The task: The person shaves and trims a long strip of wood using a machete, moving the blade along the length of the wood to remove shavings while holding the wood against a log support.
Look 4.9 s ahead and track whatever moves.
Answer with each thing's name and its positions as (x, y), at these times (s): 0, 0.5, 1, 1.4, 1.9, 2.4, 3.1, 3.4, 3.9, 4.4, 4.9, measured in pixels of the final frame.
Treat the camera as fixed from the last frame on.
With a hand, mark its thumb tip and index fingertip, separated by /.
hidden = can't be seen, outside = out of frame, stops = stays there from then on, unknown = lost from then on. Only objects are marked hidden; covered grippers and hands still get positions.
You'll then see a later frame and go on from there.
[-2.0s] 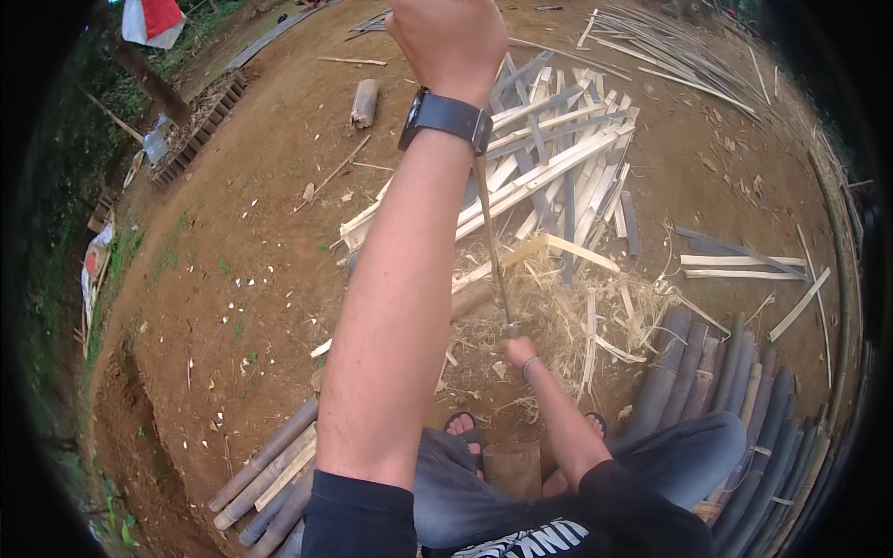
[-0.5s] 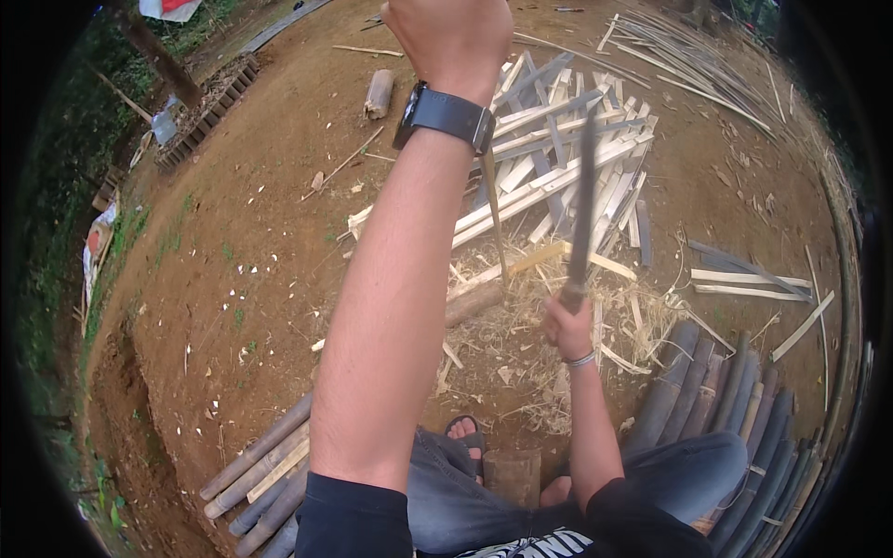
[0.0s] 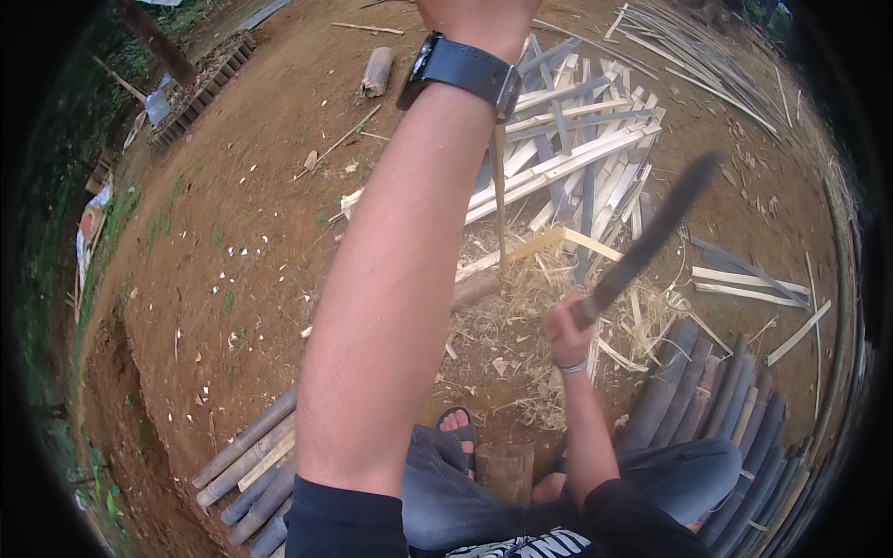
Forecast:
long pale bamboo strip: (500, 174) (509, 192) (501, 180) (504, 146) (246, 387) (166, 446) (128, 336) (198, 404) (153, 249) (120, 275) (81, 316)
machete: (649, 244) (540, 279) (516, 275) (517, 298) (552, 268) (487, 309) (423, 260) (510, 165) (608, 145) (531, 155) (622, 167)
right hand: (556, 306)/(561, 314) (527, 330)/(530, 335) (518, 337)/(522, 341) (518, 336)/(524, 348) (552, 311)/(544, 339) (503, 353)/(516, 365) (479, 354)/(499, 333) (505, 303)/(523, 288) (590, 302)/(582, 280) (570, 308)/(602, 302) (603, 316)/(617, 304)

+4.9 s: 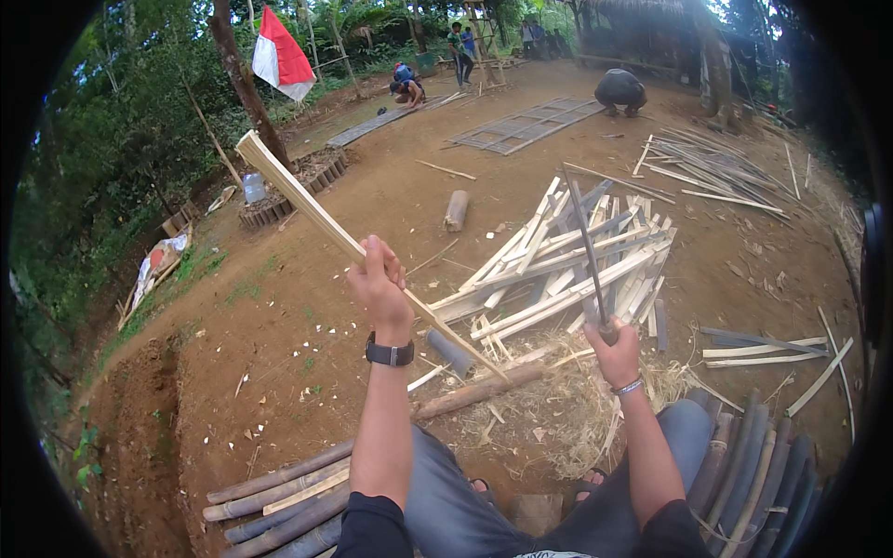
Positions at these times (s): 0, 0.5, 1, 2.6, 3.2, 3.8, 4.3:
long pale bamboo strip: (360, 254) (391, 289) (369, 233) (391, 332) (395, 352) (382, 366) (380, 364)
machete: (589, 254) (564, 284) (508, 322) (463, 389) (455, 393) (475, 385) (477, 388)
left hand: (365, 239)/(384, 260) (357, 231)/(375, 249) (357, 223)/(389, 247) (266, 284)/(314, 294) (251, 305)/(294, 316) (224, 324)/(265, 332) (227, 317)/(270, 325)
right hand: (589, 329)/(600, 328) (584, 348)/(602, 354) (535, 368)/(525, 399) (477, 419)/(475, 447) (466, 419)/(466, 449) (485, 413)/(484, 443) (487, 414)/(491, 441)

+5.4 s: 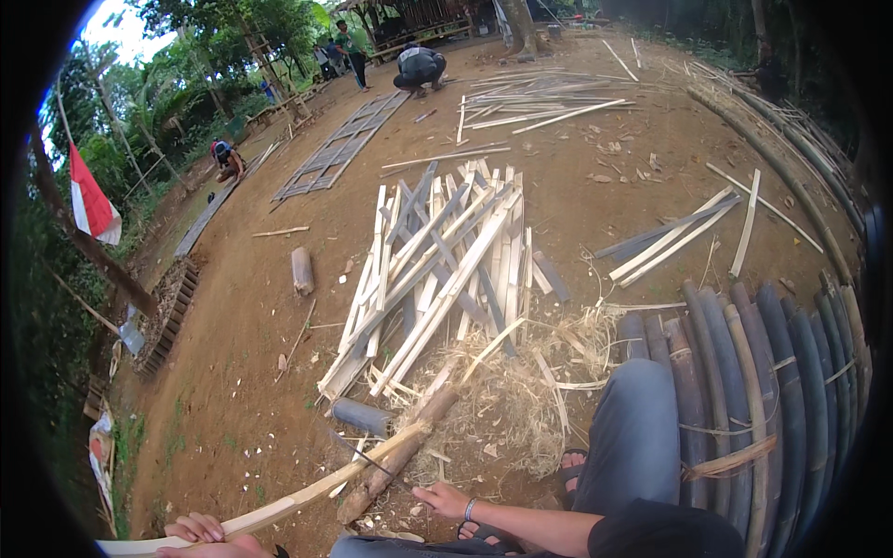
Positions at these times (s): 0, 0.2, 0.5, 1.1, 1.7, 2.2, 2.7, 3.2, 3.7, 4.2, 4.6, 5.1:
long pale bamboo strip: (293, 502) (282, 504) (279, 498) (275, 496) (247, 493) (261, 493) (273, 484) (277, 490) (283, 490) (291, 487) (298, 487) (264, 496)
machete: (375, 465) (353, 478) (376, 444) (415, 434) (378, 467) (418, 434) (400, 451) (412, 429) (422, 427) (427, 440) (429, 423) (322, 473)
left hand: (158, 550)/(194, 543) (154, 545)/(189, 539) (153, 538)/(187, 531) (150, 534)/(184, 528) (134, 517)/(173, 511) (132, 524)/(170, 512) (127, 515)/(164, 507) (130, 521)/(167, 512) (131, 526)/(170, 516) (129, 523)/(169, 515) (131, 527)/(170, 516) (142, 532)/(182, 522)
right hand: (408, 492)/(434, 512) (396, 499)/(423, 521) (413, 481)/(434, 506) (434, 465)/(447, 492) (415, 492)/(435, 511) (437, 466)/(447, 492) (428, 470)/(444, 492) (434, 459)/(449, 483) (439, 453)/(451, 478) (436, 460)/(450, 482) (445, 448)/(455, 472) (385, 496)/(417, 515)

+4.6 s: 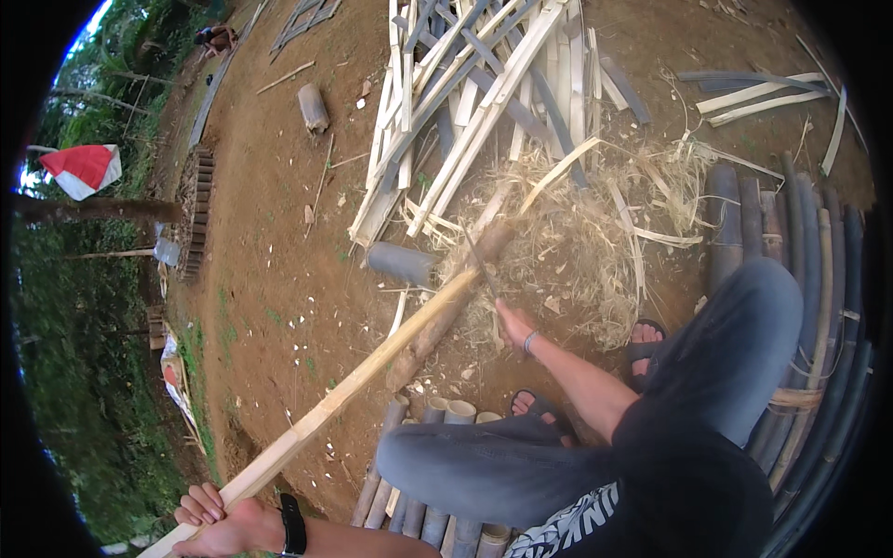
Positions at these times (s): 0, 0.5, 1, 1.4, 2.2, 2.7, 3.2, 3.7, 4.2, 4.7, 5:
long pale bamboo strip: (321, 413) (276, 462) (285, 506) (292, 510) (302, 487) (303, 474) (315, 455) (310, 462) (316, 453) (319, 444) (321, 439)
machete: (483, 268) (352, 371) (412, 366) (431, 347) (432, 349) (451, 322) (439, 330) (455, 304) (416, 342) (461, 292) (476, 285)
left hand: (175, 548)/(197, 519) (182, 556)/(207, 527) outside/(240, 551) outside/(251, 557) outside/(246, 557) outside/(238, 556) (197, 556)/(231, 550) outside/(228, 553) stops
right hand: (502, 301)/(513, 331) (429, 395)/(469, 407) (451, 401)/(486, 416) (461, 387)/(492, 410) (465, 376)/(492, 401) (472, 363)/(501, 381) (470, 357)/(494, 380) (477, 347)/(504, 367) (463, 360)/(491, 378) (480, 327)/(502, 354) (485, 339)/(508, 364)

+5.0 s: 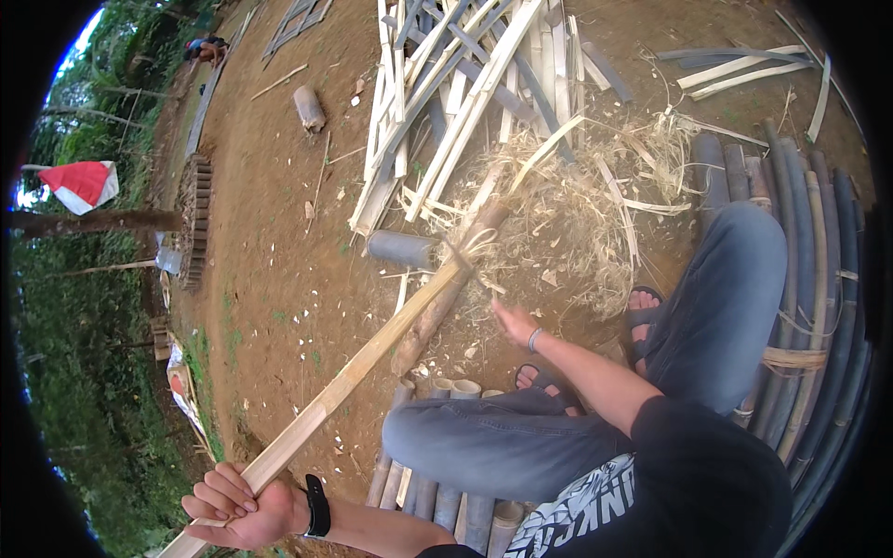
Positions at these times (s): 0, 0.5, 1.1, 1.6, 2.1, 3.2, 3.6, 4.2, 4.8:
long pale bamboo strip: (324, 405) (322, 407) (333, 409) (321, 402) (321, 392) (283, 425) (225, 453) (234, 445) (279, 462)
machete: (466, 266) (445, 292) (453, 279) (463, 255) (444, 289) (450, 272) (390, 305) (454, 215) (361, 351)
left hand: (189, 534)/(228, 529) (190, 531)/(228, 527) (200, 543)/(237, 538) (188, 524)/(226, 522) (178, 516)/(214, 512) (185, 545)/(202, 502) (165, 513)/(172, 467) (174, 505)/(194, 457) (211, 554)/(230, 519)
right hand: (479, 317)/(504, 341) (479, 309)/(500, 338) (481, 298)/(499, 330) (492, 296)/(507, 325) (479, 306)/(497, 334) (470, 297)/(488, 323) (493, 310)/(506, 288) (505, 259)/(528, 292) (446, 391)/(476, 397)

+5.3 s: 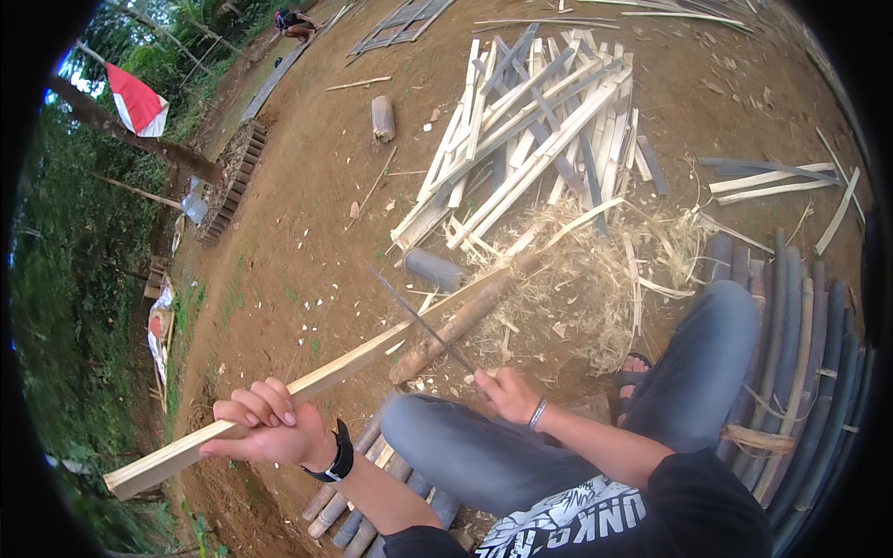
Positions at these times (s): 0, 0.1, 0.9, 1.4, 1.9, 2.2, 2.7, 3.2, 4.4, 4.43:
long pale bamboo strip: (324, 378) (330, 377) (363, 403) (377, 408) (411, 354) (414, 361) (427, 357) (417, 349) (410, 340) (412, 339)
machete: (423, 322) (432, 321) (449, 314) (457, 326) (494, 310) (474, 300) (508, 282) (520, 289) (508, 294) (528, 282)
left hand: (201, 449)/(249, 422) (203, 452)/(249, 427) (240, 514)/(285, 483) (256, 490)/(306, 462) (275, 426)/(329, 404) (279, 440)/(334, 418) (284, 447)/(338, 422) (268, 429)/(323, 409) (260, 407)/(311, 391) (260, 408)/(312, 392)
right hand: (476, 372)/(488, 398) (480, 365)/(494, 391) (488, 365)/(503, 397) (504, 378)/(521, 407) (534, 347)/(545, 381) (521, 346)/(536, 371) (529, 338)/(545, 364) (529, 336)/(547, 358) (531, 322)/(546, 346) (537, 318)/(551, 343)

